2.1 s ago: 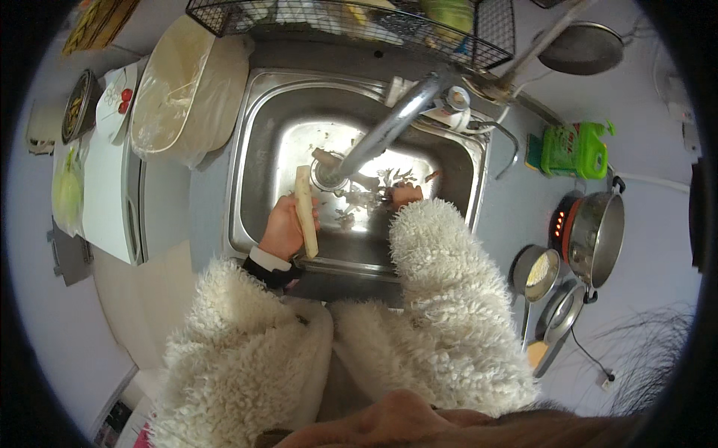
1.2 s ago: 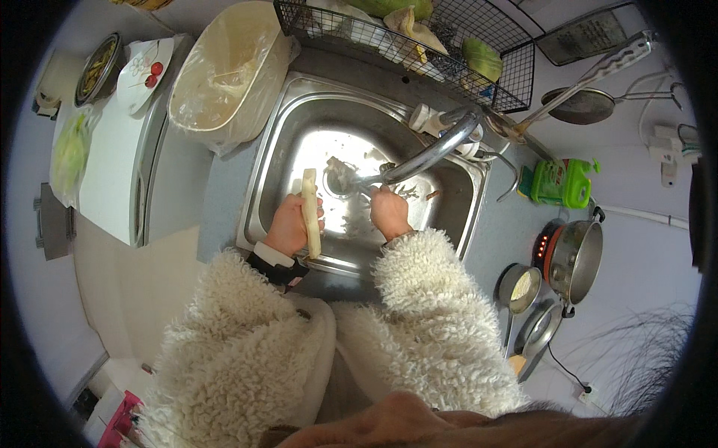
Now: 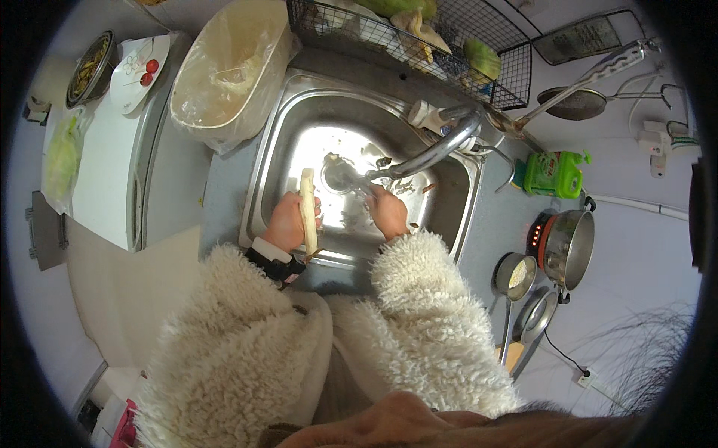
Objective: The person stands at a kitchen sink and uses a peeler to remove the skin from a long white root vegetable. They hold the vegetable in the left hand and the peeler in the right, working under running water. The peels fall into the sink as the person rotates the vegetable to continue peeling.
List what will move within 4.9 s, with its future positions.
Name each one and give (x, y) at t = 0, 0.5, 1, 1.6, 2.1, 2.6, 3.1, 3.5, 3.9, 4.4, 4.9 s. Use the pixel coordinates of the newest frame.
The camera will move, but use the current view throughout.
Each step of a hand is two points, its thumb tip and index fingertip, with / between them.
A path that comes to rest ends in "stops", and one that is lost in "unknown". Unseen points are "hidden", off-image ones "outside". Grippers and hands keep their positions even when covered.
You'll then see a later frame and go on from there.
long white root vegetable: (309, 212) (309, 209) (305, 211) (316, 184) (329, 167) (332, 186) (335, 187) (330, 186) (342, 186) (331, 171) (315, 179)
metal peeler: (360, 188) (363, 204) (355, 182) (360, 195) (366, 203) (366, 177) (362, 192) (364, 191) (363, 200) (362, 193) (356, 179)
left hand: (301, 196)/(316, 194) (302, 196)/(315, 193) (298, 196)/(310, 192) (331, 175)/(326, 170) (338, 173)/(331, 165) (343, 175)/(338, 169) (345, 178)/(341, 173) (341, 177)/(338, 173) (350, 189)/(352, 178) (338, 182)/(341, 163) (326, 171)/(325, 159)
right hand: (365, 195)/(370, 186) (373, 214)/(378, 215) (363, 192)/(369, 189) (378, 218)/(384, 211) (381, 223)/(386, 216) (375, 203)/(378, 195) (367, 211)/(369, 203) (370, 214)/(372, 204) (368, 215)/(369, 206) (372, 212)/(373, 205) (363, 196)/(364, 192)

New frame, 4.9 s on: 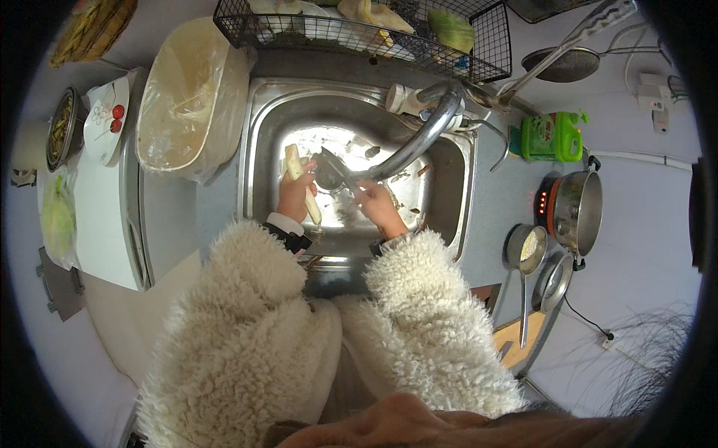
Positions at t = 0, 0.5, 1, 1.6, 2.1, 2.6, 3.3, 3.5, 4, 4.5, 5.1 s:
long white root vegetable: (303, 185) (303, 189) (322, 194) (311, 194) (310, 195) (307, 199) (361, 186) (365, 186) (364, 188) (361, 195) (360, 196)
metal peeler: (346, 177) (356, 192) (357, 191) (353, 185) (357, 186) (336, 151) (378, 205) (379, 205) (392, 195) (381, 203) (390, 205)
left hand: (312, 175)/(310, 162) (311, 176)/(306, 173) (333, 187)/(333, 182) (322, 182)/(319, 178) (321, 183)/(315, 179) (320, 187)/(314, 185) (369, 164)/(371, 168) (370, 164)/(376, 174) (363, 167)/(373, 172) (357, 169)/(371, 173) (355, 171)/(369, 175)
right hand: (355, 194)/(357, 188) (372, 214)/(371, 203) (368, 214)/(369, 200) (366, 204)/(363, 190) (376, 214)/(368, 197) (342, 159)/(338, 168) (369, 202)/(365, 201) (371, 203)/(366, 202) (383, 204)/(380, 204) (385, 224)/(392, 211) (390, 222)/(396, 209)

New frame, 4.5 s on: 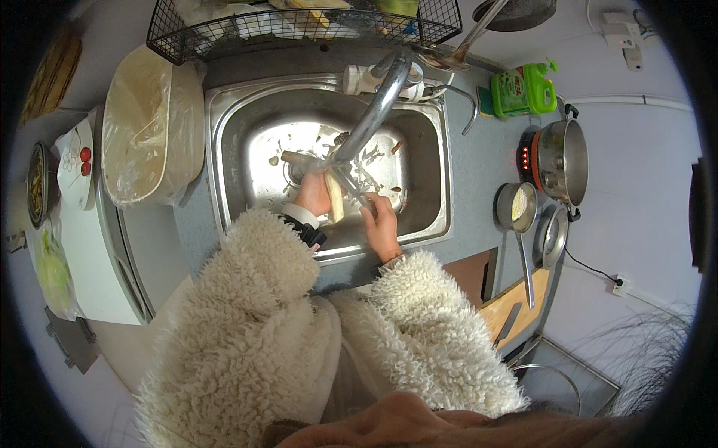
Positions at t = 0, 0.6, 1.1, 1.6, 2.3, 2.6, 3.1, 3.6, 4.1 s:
long white root vegetable: (333, 185) (332, 186) (336, 187) (334, 188) (313, 211) (309, 212) (308, 207) (335, 174) (307, 189)
metal peeler: (356, 189) (365, 190) (365, 184) (363, 186) (342, 181) (336, 184) (357, 173) (361, 196) (347, 158)
left hand: (324, 159)/(339, 160) (322, 162)/(338, 163) (327, 165)/(346, 166) (325, 166)/(342, 170) (316, 188)/(327, 184) (311, 189)/(323, 188) (310, 186)/(323, 186) (324, 154)/(335, 155) (280, 185)/(298, 179)
right hand: (364, 210)/(368, 195) (368, 207)/(372, 193) (365, 203)/(370, 190) (369, 205)/(373, 190) (358, 193)/(358, 182) (353, 195)/(352, 184) (363, 187)/(365, 179) (358, 191)/(355, 194) (340, 169)/(338, 169)

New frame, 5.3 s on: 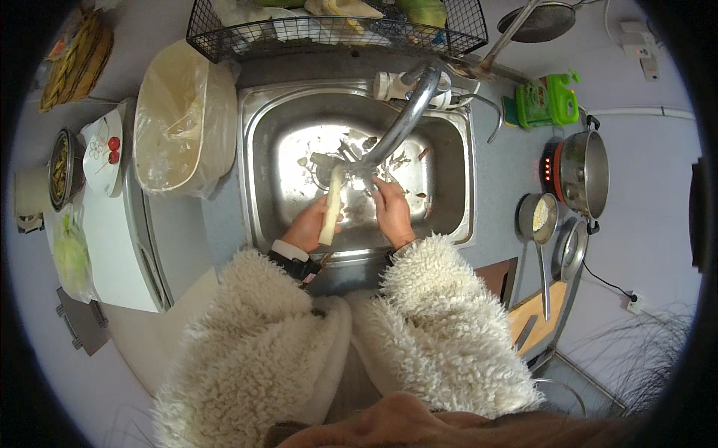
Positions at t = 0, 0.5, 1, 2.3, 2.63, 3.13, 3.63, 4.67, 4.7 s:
long white root vegetable: (333, 204) (334, 203) (334, 194) (345, 195) (346, 196) (350, 172) (333, 198) stops
metal peeler: (363, 175) (372, 176) (343, 218) (353, 215) (376, 193) (389, 188) (353, 191) (366, 174) (364, 176)
left hand: (327, 205)/(340, 195) (327, 198)/(343, 195) (323, 188)/(341, 186) (333, 188)/(355, 182) (339, 185)/(353, 186) (343, 160)/(360, 164) (327, 192)/(339, 187) (329, 198)/(345, 195) (330, 196)/(345, 193)
right hand: (375, 194)/(373, 181) (383, 195)/(382, 182) (368, 227)/(363, 212) (379, 226)/(375, 212) (391, 214)/(389, 200) (394, 206)/(396, 193) (374, 207)/(370, 194) (383, 196)/(379, 179) (382, 196)/(379, 180)

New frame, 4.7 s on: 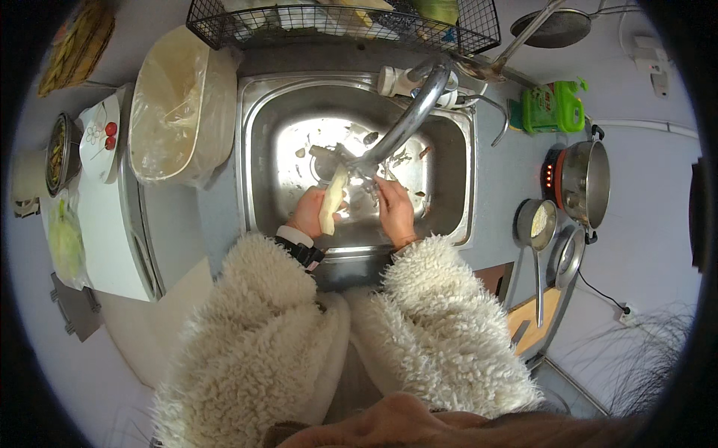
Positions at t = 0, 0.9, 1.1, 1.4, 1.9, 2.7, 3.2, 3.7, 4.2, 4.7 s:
long white root vegetable: (333, 197) (331, 193) (333, 206) (331, 197) (333, 203) (335, 202) (333, 209) (331, 212) (356, 169) (336, 167)
metal peeler: (365, 172) (363, 146) (345, 141) (352, 157) (355, 176) (365, 171) (354, 173) (349, 172) (382, 168) (373, 192)
left hand: (329, 191)/(345, 189) (308, 179)/(337, 172) (328, 198)/(347, 188) (322, 195)/(341, 188) (326, 198)/(343, 193) (326, 201)/(344, 197) (333, 196)/(343, 198) (332, 202)/(343, 197) (355, 172)/(362, 160) (332, 154)/(334, 149)
right hand: (382, 194)/(379, 177) (359, 164)/(355, 162) (348, 168)/(345, 162) (367, 177)/(365, 168) (376, 191)/(373, 178) (381, 190)/(377, 176) (378, 189)/(374, 176) (378, 185)/(375, 173) (383, 182)/(384, 174) (371, 175)/(368, 171)

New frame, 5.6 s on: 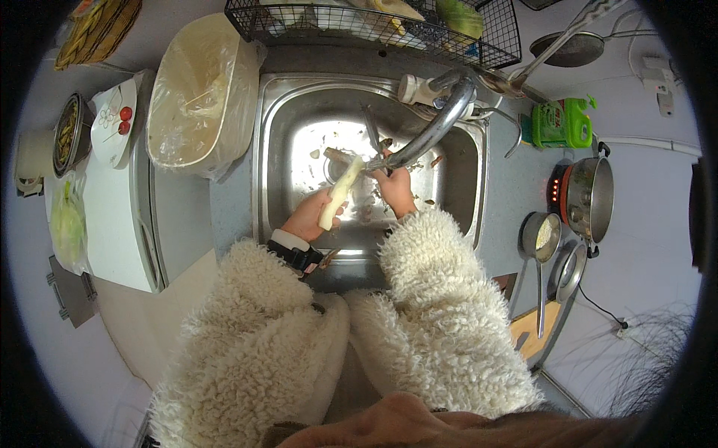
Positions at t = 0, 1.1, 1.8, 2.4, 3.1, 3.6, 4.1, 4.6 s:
long white root vegetable: (341, 192) (345, 196) (340, 203) (346, 209) (345, 202) stops
metal peeler: (376, 146) (389, 165) (379, 178) (367, 198) (378, 180) (381, 179) (371, 185) (378, 174)
left hand: (330, 196)/(343, 190) (338, 200)/(349, 193) (333, 208)/(344, 200) (340, 210)/(350, 205) (342, 213)/(344, 193) (341, 214)/(343, 195) (340, 211)/(335, 190) (339, 212)/(335, 192)
right hand: (370, 170)/(375, 155) (397, 189)/(398, 175) (391, 203)/(390, 189) (385, 217)/(379, 204) (393, 205)/(389, 192) (392, 195)/(387, 181) (390, 197)/(382, 184) (396, 193)/(391, 180)

